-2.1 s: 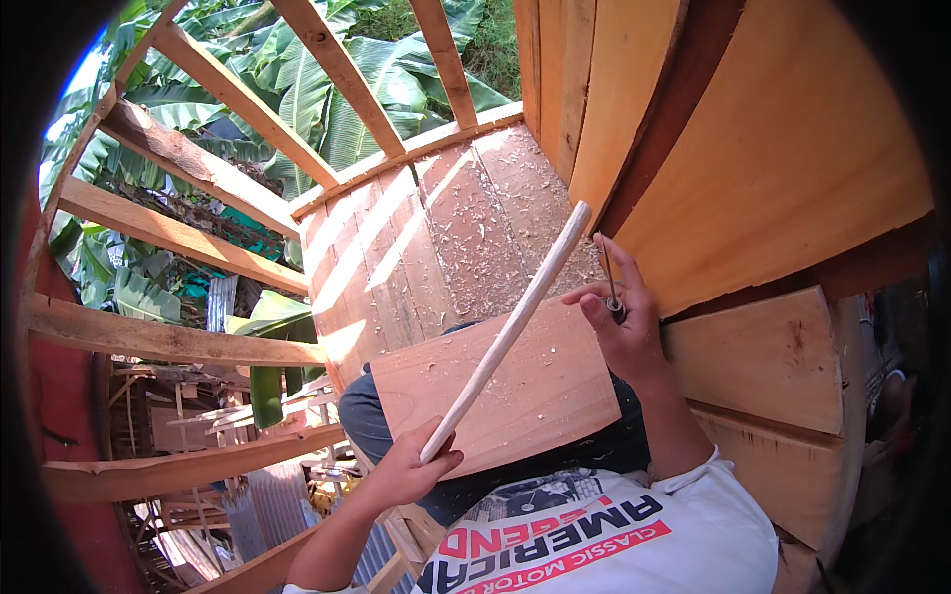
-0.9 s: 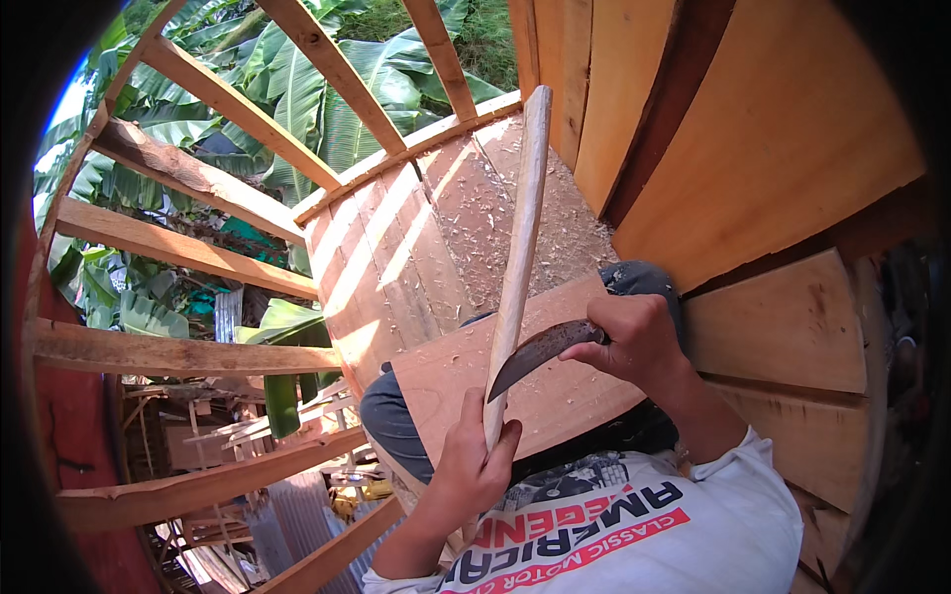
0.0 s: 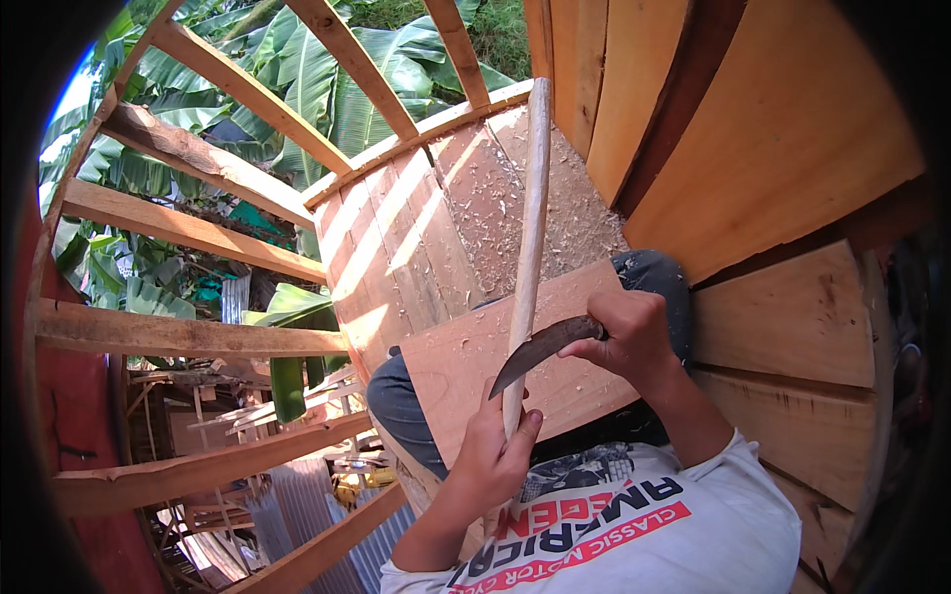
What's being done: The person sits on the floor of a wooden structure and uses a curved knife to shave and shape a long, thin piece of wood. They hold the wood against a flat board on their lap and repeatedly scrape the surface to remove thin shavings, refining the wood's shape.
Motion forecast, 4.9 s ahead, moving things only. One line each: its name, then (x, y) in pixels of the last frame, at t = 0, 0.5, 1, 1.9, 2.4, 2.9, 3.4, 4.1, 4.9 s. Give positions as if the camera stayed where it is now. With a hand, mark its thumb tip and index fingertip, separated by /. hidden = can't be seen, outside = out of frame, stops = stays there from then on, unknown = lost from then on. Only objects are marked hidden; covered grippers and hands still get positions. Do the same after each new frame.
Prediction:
long thin piece of wood: (525, 300) (496, 303) (476, 314) (528, 318) (532, 318) (522, 313) (528, 310) (525, 315) (514, 308)
curved knife: (553, 339) (532, 326) (510, 334) (513, 383) (538, 343) (560, 253) (583, 180) (564, 219) (524, 353)
left hand: (535, 415)/(526, 390) (518, 413)/(508, 399) (501, 423)/(495, 411) (526, 432)/(517, 420) (528, 436)/(523, 420) (520, 436)/(515, 419) (528, 435)/(520, 422) (520, 431)/(509, 415) (501, 421)/(480, 395)
right hand: (551, 354)/(607, 328) (530, 335)/(588, 310) (519, 347)/(569, 332) (541, 322)/(565, 317) (557, 310)/(582, 309) (554, 289)/(587, 281) (564, 262)/(588, 269) (561, 242)/(583, 259) (543, 309)/(569, 301)

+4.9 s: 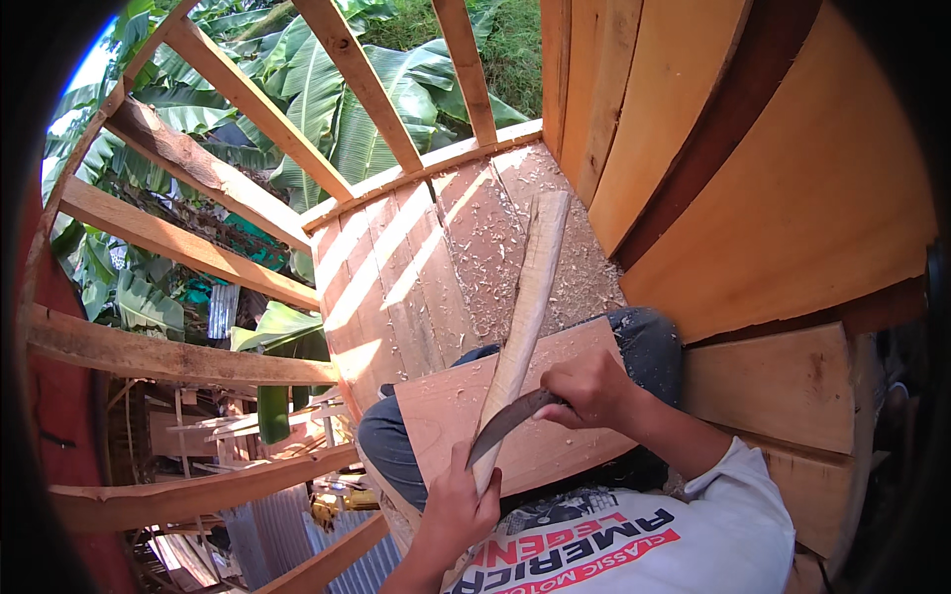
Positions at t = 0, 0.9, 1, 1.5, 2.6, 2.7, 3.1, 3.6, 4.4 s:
long thin piece of wood: (513, 364) (515, 362) (512, 353) (514, 360) (516, 360) (505, 368) (523, 352) (511, 359) (518, 332)
curved knife: (520, 410) (529, 338) (549, 271) (542, 318) (546, 296) (517, 349) (522, 368) (545, 275) (563, 364)
left hand: (494, 472)/(474, 446) (494, 466)/(476, 436) (494, 462)/(476, 432) (495, 461)/(478, 432) (497, 465)/(481, 440) (495, 464)/(480, 440) (501, 468)/(487, 446) (496, 469)/(483, 449) (522, 418)/(532, 401)
right hand: (542, 369)/(567, 360) (531, 350)/(554, 341) (536, 331)/(557, 328) (535, 341)/(554, 329) (536, 322)/(558, 330) (541, 307)/(561, 318) (541, 332)/(562, 329) (551, 303)/(565, 318) (562, 376)/(574, 378)

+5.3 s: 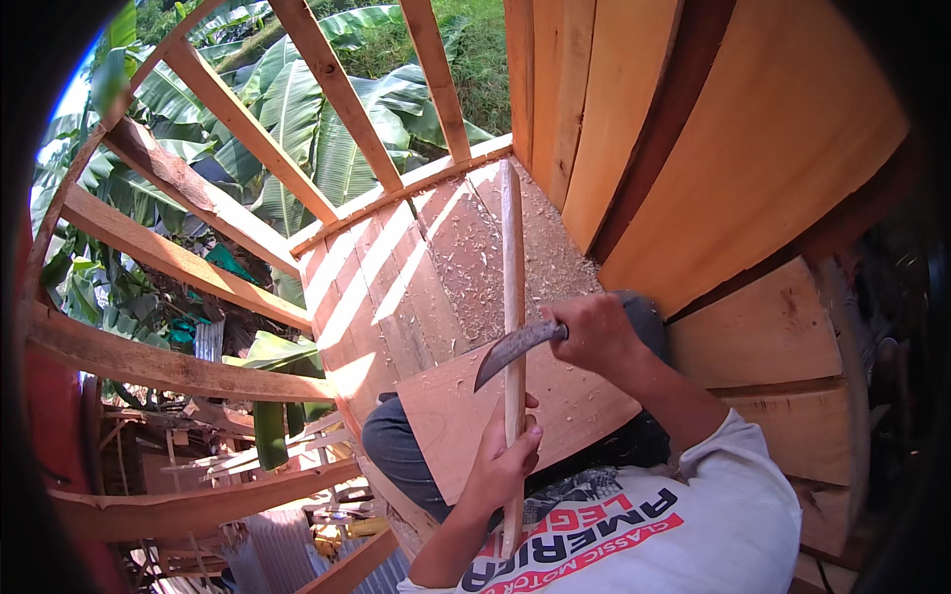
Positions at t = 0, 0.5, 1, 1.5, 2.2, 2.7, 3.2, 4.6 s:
long thin piece of wood: (516, 364) (513, 367) (513, 366) (520, 380) (513, 351) (542, 371) (523, 380) (514, 360)
curved knife: (525, 339) (523, 337) (531, 284) (547, 233) (580, 288) (590, 257) (551, 331) (537, 373)
left hand: (542, 432)/(538, 407) (537, 425)/(534, 402) (533, 447)/(529, 424) (530, 463)/(523, 443) (519, 449)/(502, 425) (540, 460)/(516, 433) (534, 462)/(517, 438) (532, 447)/(508, 425)
right hand: (559, 304)/(567, 307) (546, 309)/(556, 314) (558, 287)/(563, 287) (567, 254)/(577, 260) (558, 314)/(569, 340) (604, 271)/(612, 282) (575, 314)/(587, 322) (565, 349)/(574, 354)

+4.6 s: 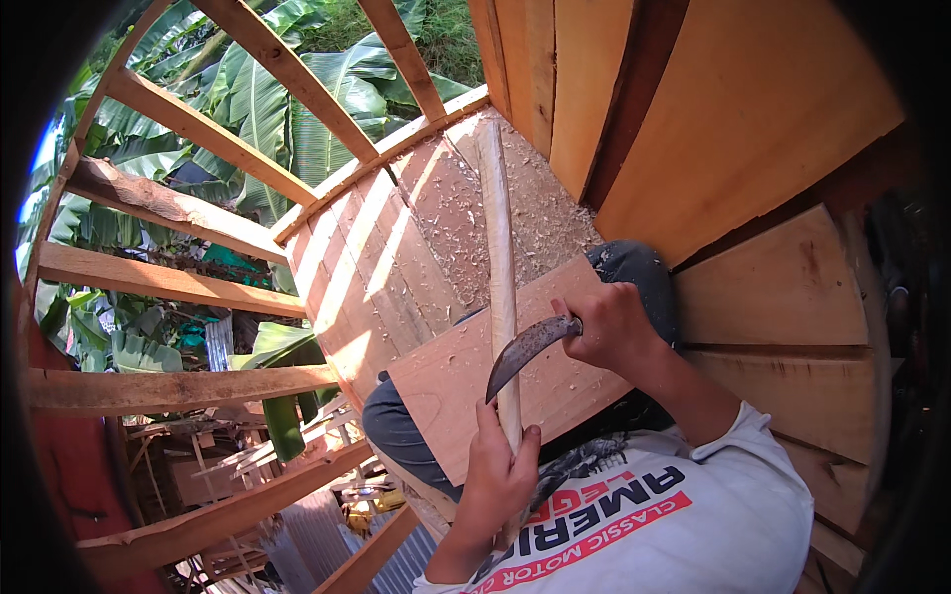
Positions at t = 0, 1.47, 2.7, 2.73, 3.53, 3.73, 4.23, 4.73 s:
long thin piece of wood: (504, 330) (542, 324) (496, 348) (495, 354) (521, 411) (523, 412) (529, 418) (532, 418)
curved knife: (532, 340) (573, 198) (544, 246) (543, 255) (560, 299) (553, 311) (542, 357) (541, 367)
left hand: (531, 423)/(505, 401) (551, 441)/(528, 414) (510, 442)/(498, 416) (508, 443)/(498, 416) (502, 471)/(524, 474) (506, 471)/(529, 481) (508, 476)/(527, 490) (512, 477)/(531, 491)
right hand: (559, 312)/(570, 315) (582, 238)/(585, 239) (562, 262)/(582, 264) (562, 276)/(581, 271) (586, 317)/(602, 317) (582, 322)/(599, 323) (570, 354)/(596, 353) (565, 370)/(594, 365)

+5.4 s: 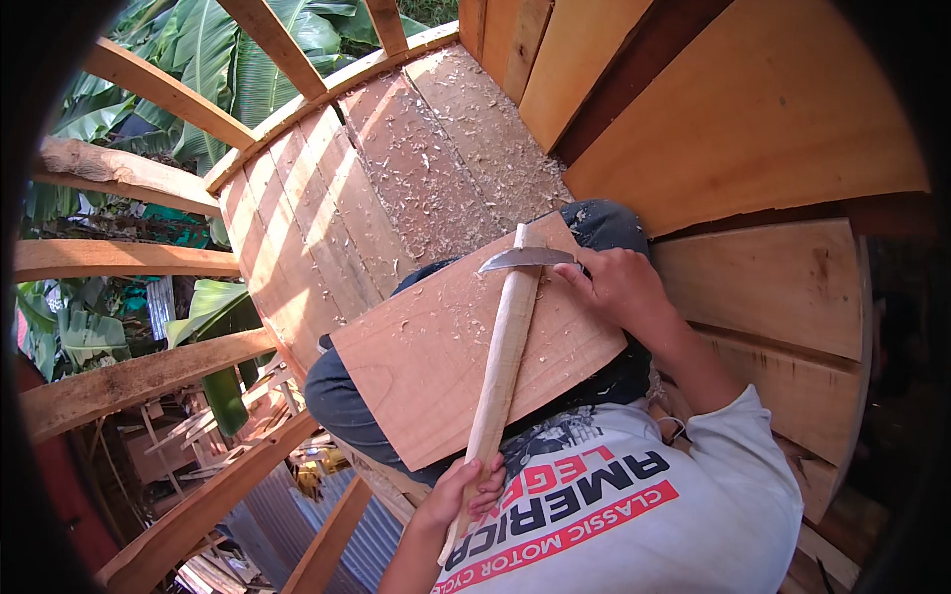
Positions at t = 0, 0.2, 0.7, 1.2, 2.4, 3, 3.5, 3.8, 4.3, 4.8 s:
curved knife: (536, 257) (510, 310) (509, 315) (518, 295) (536, 269) (547, 244) (542, 247) (528, 281) (547, 252) (559, 237)
right hand: (555, 279)/(584, 286) (538, 323)/(569, 321) (538, 316)/(570, 319) (548, 299)/(575, 301) (565, 278)/(587, 283) (564, 267)/(589, 272) (560, 272)/(587, 271) (552, 296)/(581, 292) (574, 262)/(600, 266) (575, 258)/(603, 263)

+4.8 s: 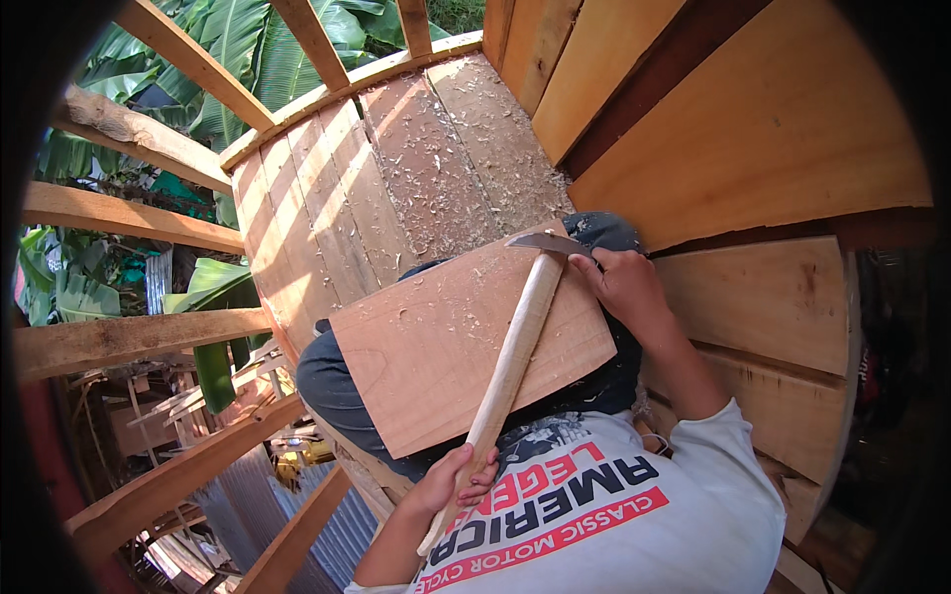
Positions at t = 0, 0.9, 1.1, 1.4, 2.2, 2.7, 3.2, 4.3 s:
long thin piece of wood: (502, 389) (479, 344) (419, 232) (431, 192) (519, 232) (500, 251) (534, 293) (526, 287)
curved knife: (557, 244) (544, 264) (536, 261) (570, 268) (543, 283) (520, 316) (645, 179) (615, 180)
left hand: (468, 440)/(491, 461) (462, 422)/(468, 429) (438, 353)/(407, 344) (455, 323)/(402, 301) (509, 392)/(468, 350) (505, 395)/(469, 363) (521, 424)/(484, 396) (523, 423)/(482, 395)
right hand: (572, 264)/(598, 272) (551, 287)/(563, 302) (535, 289)/(550, 311) (573, 286)/(574, 322) (563, 278)/(603, 267) (532, 335)/(574, 306) (647, 195)/(652, 226) (607, 210)/(628, 237)

